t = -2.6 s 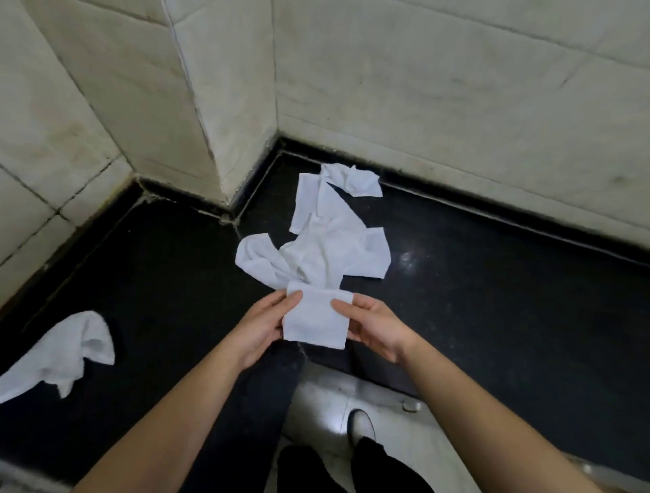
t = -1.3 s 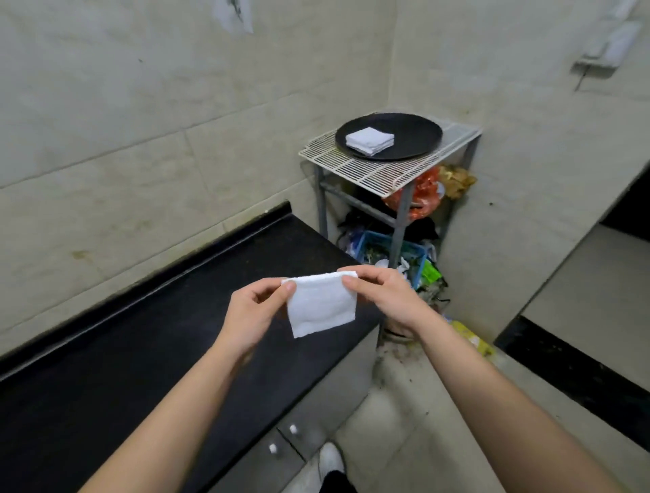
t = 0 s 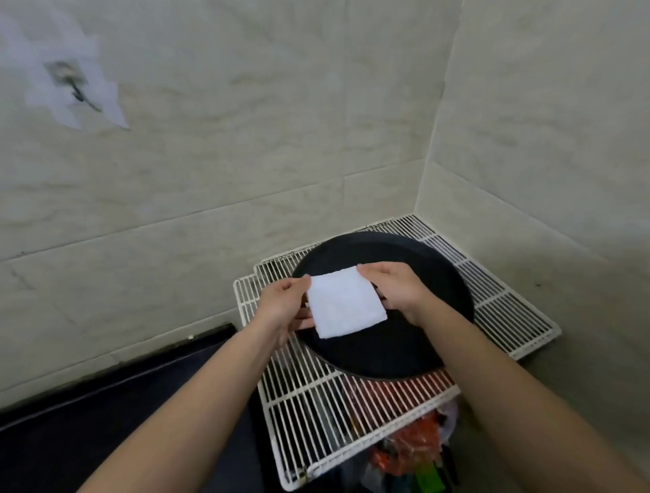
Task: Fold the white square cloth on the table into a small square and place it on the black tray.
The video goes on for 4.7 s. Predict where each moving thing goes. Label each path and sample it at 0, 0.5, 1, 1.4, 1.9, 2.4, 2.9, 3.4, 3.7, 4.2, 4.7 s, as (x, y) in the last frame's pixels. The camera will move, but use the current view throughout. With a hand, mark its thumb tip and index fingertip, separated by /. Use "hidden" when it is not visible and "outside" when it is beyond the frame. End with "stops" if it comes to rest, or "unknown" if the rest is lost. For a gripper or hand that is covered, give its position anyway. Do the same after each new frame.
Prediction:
white square cloth: (345, 302) (341, 288) (341, 293) (341, 295) (342, 297) (344, 302) hidden hidden hidden hidden hidden
left hand: (309, 276)/(315, 289) (309, 269)/(304, 284) (325, 304)/(294, 263) (327, 316)/(309, 281) (321, 307)/(306, 286) (76, 417)/(42, 388) unknown
right hand: (358, 268)/(355, 271) (351, 274)/(351, 267) (364, 284)/(364, 258) (366, 289)/(361, 262) (366, 287)/(361, 273) (183, 332)/(188, 288) outside unknown

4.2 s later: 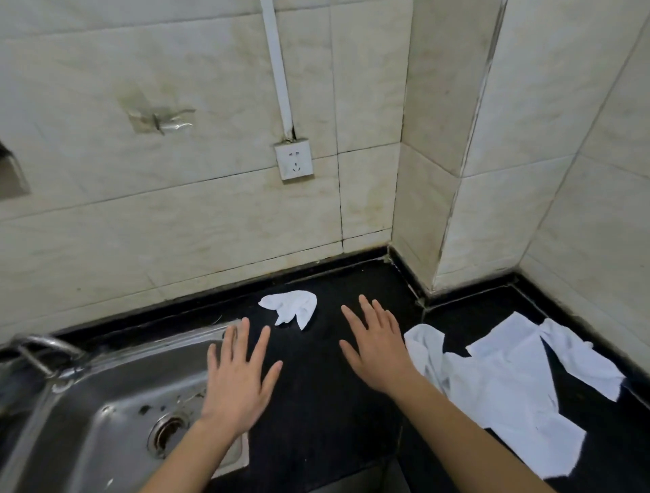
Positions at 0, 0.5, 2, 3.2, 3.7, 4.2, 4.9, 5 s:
white square cloth: (291, 305) (291, 305) (325, 344) (333, 347) (326, 300) (321, 293) (321, 363) (320, 356)
left hand: (276, 361)/(261, 335) (267, 317)/(261, 299) (313, 369)/(313, 351) (298, 362)/(298, 353) (290, 281)/(292, 277) (284, 312)/(288, 312) (278, 410)/(286, 406) (284, 392)/(289, 389)
right hand: (342, 336)/(347, 300) (310, 316)/(315, 294) (370, 372)/(364, 368) (380, 350)/(377, 342) (368, 279)/(368, 277) (373, 319)/(365, 315) (370, 405)/(364, 403) (367, 389)/(363, 386)

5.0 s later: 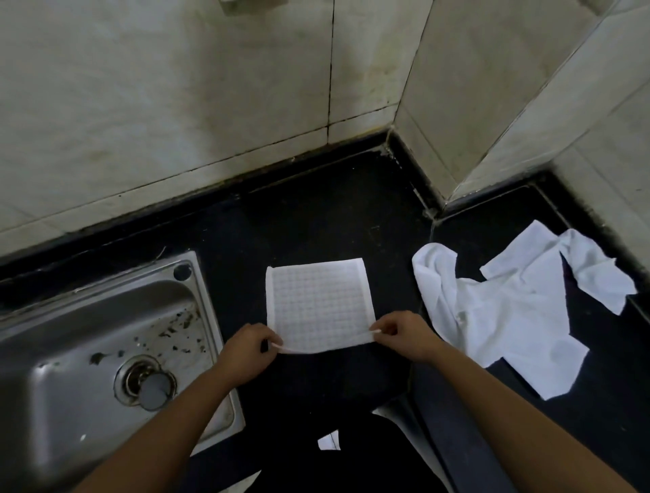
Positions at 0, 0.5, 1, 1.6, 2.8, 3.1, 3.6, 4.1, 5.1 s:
white square cloth: (319, 307) (318, 281) (316, 278) (316, 280) (326, 288) (326, 288) (333, 296) (356, 225) (326, 329)
left hand: (276, 348)/(282, 344) (268, 273)/(267, 270) (266, 269)/(263, 270) (271, 299)/(270, 310) (293, 293)/(282, 270) (337, 268)/(372, 249) (338, 269)/(352, 264) (328, 201)/(330, 194) (306, 365)/(309, 361)
right hand: (377, 337)/(371, 331) (363, 262)/(365, 259) (360, 258)/(362, 256) (366, 292)/(367, 296) (348, 295)/(364, 272) (361, 303)/(372, 300) (366, 303)/(369, 298) (387, 216)/(386, 210) (355, 362)/(350, 358)

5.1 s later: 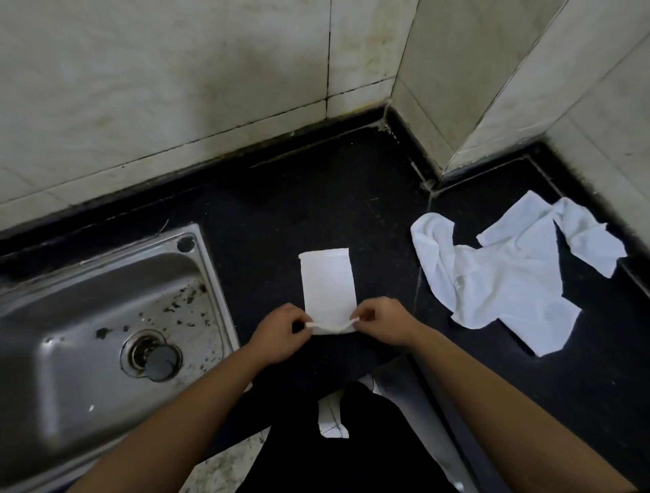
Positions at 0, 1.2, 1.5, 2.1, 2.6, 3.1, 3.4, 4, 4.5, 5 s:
white square cloth: (329, 291) (326, 271) (326, 273) (330, 273) (325, 297) (328, 312) (325, 314) (316, 253) (431, 254) outside
left hand: (310, 328)/(312, 324) (307, 262)/(297, 249) (315, 287)/(308, 258) (318, 258)/(315, 236) (306, 307)/(299, 298) (328, 285)/(349, 264) (330, 279)/(345, 277) (313, 248)/(320, 246) (420, 228)/(426, 228) outside
right hand: (357, 324)/(352, 321) (344, 263)/(345, 249) (336, 282)/(339, 253) (344, 296)/(365, 261) (364, 289)/(376, 277) (345, 312)/(354, 307) (348, 317)/(354, 310) (338, 257)/(335, 251) (477, 259)/(477, 265) outside

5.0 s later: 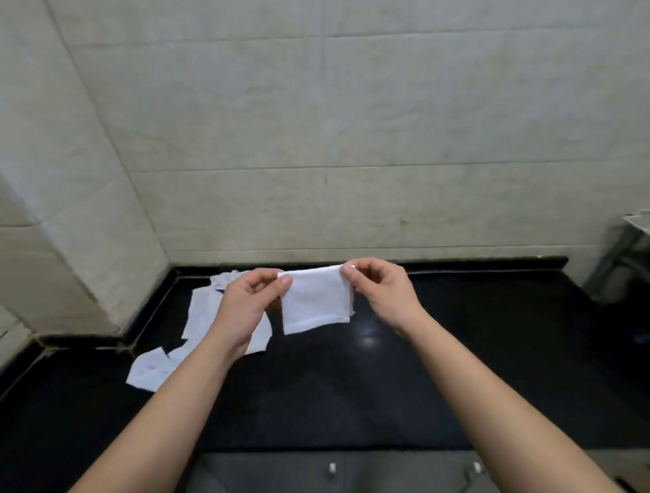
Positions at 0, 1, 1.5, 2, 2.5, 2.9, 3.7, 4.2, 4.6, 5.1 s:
white square cloth: (316, 299) outside outside outside outside outside outside outside hidden hidden
left hand: (288, 281)/(289, 280) outside outside outside outside outside outside outside outside outside
right hand: (345, 271)/(344, 274) outside outside outside outside outside outside outside outside (460, 418)/(436, 350)

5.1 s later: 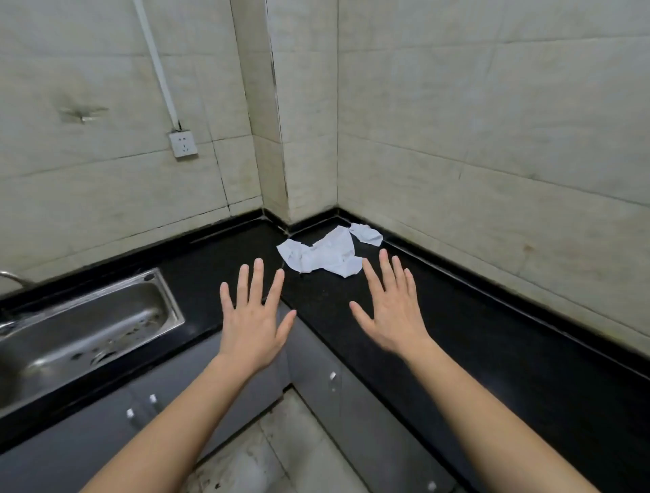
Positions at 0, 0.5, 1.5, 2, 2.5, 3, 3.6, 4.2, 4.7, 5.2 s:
white square cloth: (294, 255) (294, 255) (288, 254) (274, 245) (238, 246) (228, 219) (239, 282) (236, 274) stops
left hand: (291, 311)/(275, 274) (282, 246)/(271, 228) (264, 266)/(271, 261) (253, 232)/(252, 229) (218, 235)/(216, 233) (200, 215)/(199, 213) (214, 315)/(216, 309) (207, 278)/(208, 278) (206, 272)/(205, 274) (209, 272)/(203, 270)
right hand: (355, 302)/(370, 260) (344, 232)/(352, 213) (286, 273)/(292, 269) (280, 230)/(282, 233) (266, 230)/(265, 231) (253, 203)/(251, 203) (272, 289)/(269, 289) (259, 259)/(259, 259) (257, 256)/(257, 256) (256, 255)/(259, 252)

